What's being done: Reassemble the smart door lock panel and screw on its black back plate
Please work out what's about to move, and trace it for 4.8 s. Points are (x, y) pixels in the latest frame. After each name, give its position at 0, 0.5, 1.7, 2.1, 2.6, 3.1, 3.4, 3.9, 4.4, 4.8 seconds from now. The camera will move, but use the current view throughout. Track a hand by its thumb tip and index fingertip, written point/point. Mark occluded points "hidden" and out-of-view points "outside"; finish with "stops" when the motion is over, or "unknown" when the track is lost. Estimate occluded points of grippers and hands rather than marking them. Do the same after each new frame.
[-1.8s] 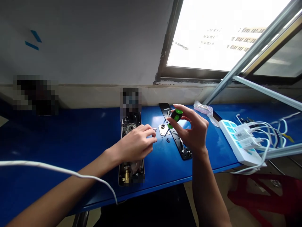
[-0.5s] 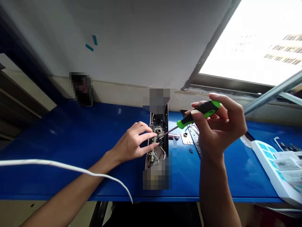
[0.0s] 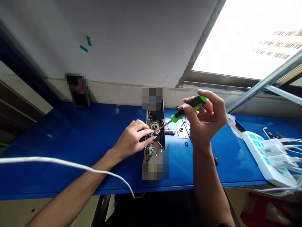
green and black screwdriver: (183, 112) (184, 112) (163, 116) (167, 116) (163, 112) (163, 113) (163, 110) (165, 114) (160, 111) (162, 110)
left hand: (155, 138)/(154, 133) (153, 136)/(154, 134) (147, 135)/(152, 131) stops
right hand: (183, 108)/(201, 93) (182, 108)/(199, 93) (169, 117)/(169, 99) (169, 115)/(171, 99) (174, 108)/(167, 90) (165, 114)/(165, 95) (167, 112)/(165, 91) (165, 114)/(163, 96) (168, 113)/(161, 93) (160, 118)/(159, 95)

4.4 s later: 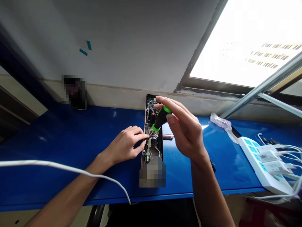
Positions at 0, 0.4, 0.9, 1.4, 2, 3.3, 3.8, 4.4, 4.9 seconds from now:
green and black screwdriver: (160, 119) (161, 118) (187, 125) (173, 147) (173, 150) stops
small square metal plate: (180, 137) (180, 137) (180, 137) (180, 137) (180, 136) (152, 137) (153, 138) hidden hidden
left hand: (145, 141)/(150, 138) (145, 141)/(150, 137) (160, 143)/(167, 137) (176, 140)/(177, 140) (174, 142)/(171, 144) (147, 123)/(151, 127) (149, 127)/(151, 130) (176, 134)/(176, 136) (188, 139)/(185, 139)
right hand: (167, 119)/(160, 100) (159, 124)/(159, 101) (184, 127)/(193, 120) (174, 144)/(174, 144) (179, 133)/(178, 129) (152, 133)/(151, 129) (153, 134)/(153, 131) (183, 133)/(181, 132) (196, 139)/(192, 136)

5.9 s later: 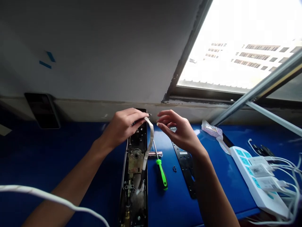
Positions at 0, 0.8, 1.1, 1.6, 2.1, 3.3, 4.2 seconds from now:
black back plate: (186, 165) (186, 165) (186, 165) (186, 165) hidden hidden (184, 154)
white wrapped cable harness: (151, 144) (166, 128) (159, 135) (157, 141) (157, 142) (157, 144) (151, 159)
left hand: (145, 119)/(149, 116) (137, 122)/(142, 111) (138, 123)/(141, 111) (139, 124)/(142, 113) (139, 124)/(143, 114) (139, 124)/(144, 117) (174, 154)/(172, 155)
right hand: (159, 126)/(157, 118) (148, 121)/(145, 120) (147, 124)/(143, 122) (147, 125)/(143, 127) (148, 126)/(145, 126) (147, 127)/(145, 126) (176, 152)/(185, 146)

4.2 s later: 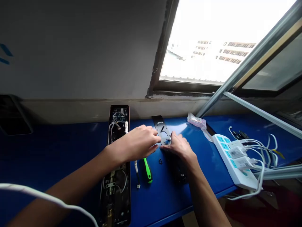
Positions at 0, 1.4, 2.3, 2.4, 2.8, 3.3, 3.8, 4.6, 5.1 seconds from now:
black back plate: (169, 146) (142, 134) (115, 152) (111, 156) (112, 163) (115, 165) stops
white wrapped cable harness: (134, 154) (111, 118) (112, 157) (112, 157) (113, 165) (128, 164) (128, 160) (129, 154) (129, 154)
left hand: (156, 146)/(155, 148) (102, 105)/(102, 115) (103, 117)/(100, 126) (105, 120)/(102, 129) (112, 127)/(107, 135) (115, 133)/(110, 137) (115, 138)/(109, 124) (116, 138)/(110, 115) (116, 135)/(118, 120)
right hand: (162, 146)/(171, 138) (140, 124)/(144, 130) (114, 129)/(122, 136) (118, 130)/(126, 136) (117, 146)/(103, 146) (122, 143)/(116, 147) (129, 140)/(117, 141) (117, 131)/(113, 131) (133, 132)/(129, 128)

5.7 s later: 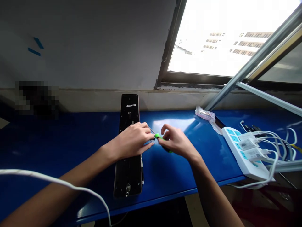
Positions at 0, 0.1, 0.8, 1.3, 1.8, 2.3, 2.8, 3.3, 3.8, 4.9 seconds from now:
green and black screwdriver: (160, 139) (167, 132) (204, 134) (196, 136) (187, 134) (183, 128) (166, 83) (146, 77) (130, 70) (128, 74)
left hand: (152, 144)/(151, 143) (151, 146)/(149, 144) (165, 153)/(165, 152) (162, 153)/(161, 153) (155, 151)/(153, 150) (154, 148)/(153, 145) (145, 127)/(146, 125) (141, 126)/(138, 126) (138, 124)/(135, 126) (135, 121)/(136, 113)
right hand: (159, 140)/(160, 137) (166, 135)/(168, 133) (202, 123)/(205, 122) (192, 124)/(197, 124) (182, 122)/(189, 122) (178, 116)/(185, 115) (165, 75)/(174, 75) (155, 84)/(160, 60) (140, 97)/(147, 56) (139, 100)/(143, 66)

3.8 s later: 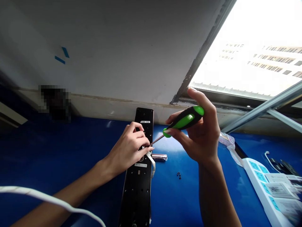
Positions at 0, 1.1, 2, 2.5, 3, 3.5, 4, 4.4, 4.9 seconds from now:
green and black screwdriver: (178, 124) (171, 119) (168, 118) (168, 115) (169, 120) (168, 118) (166, 116) (166, 118) (163, 120)
left hand: (153, 148)/(149, 149) (149, 141)/(150, 131) (149, 141)/(148, 128) (151, 143)/(150, 129) (151, 144)/(150, 131) stops
right hand: (167, 131)/(190, 92) (161, 128)/(181, 100) (169, 122)/(177, 101) (176, 118)/(178, 95) (171, 121)/(177, 100) (175, 119)/(177, 99) (172, 120)/(174, 96) (168, 121)/(171, 99) (162, 125)/(165, 106)

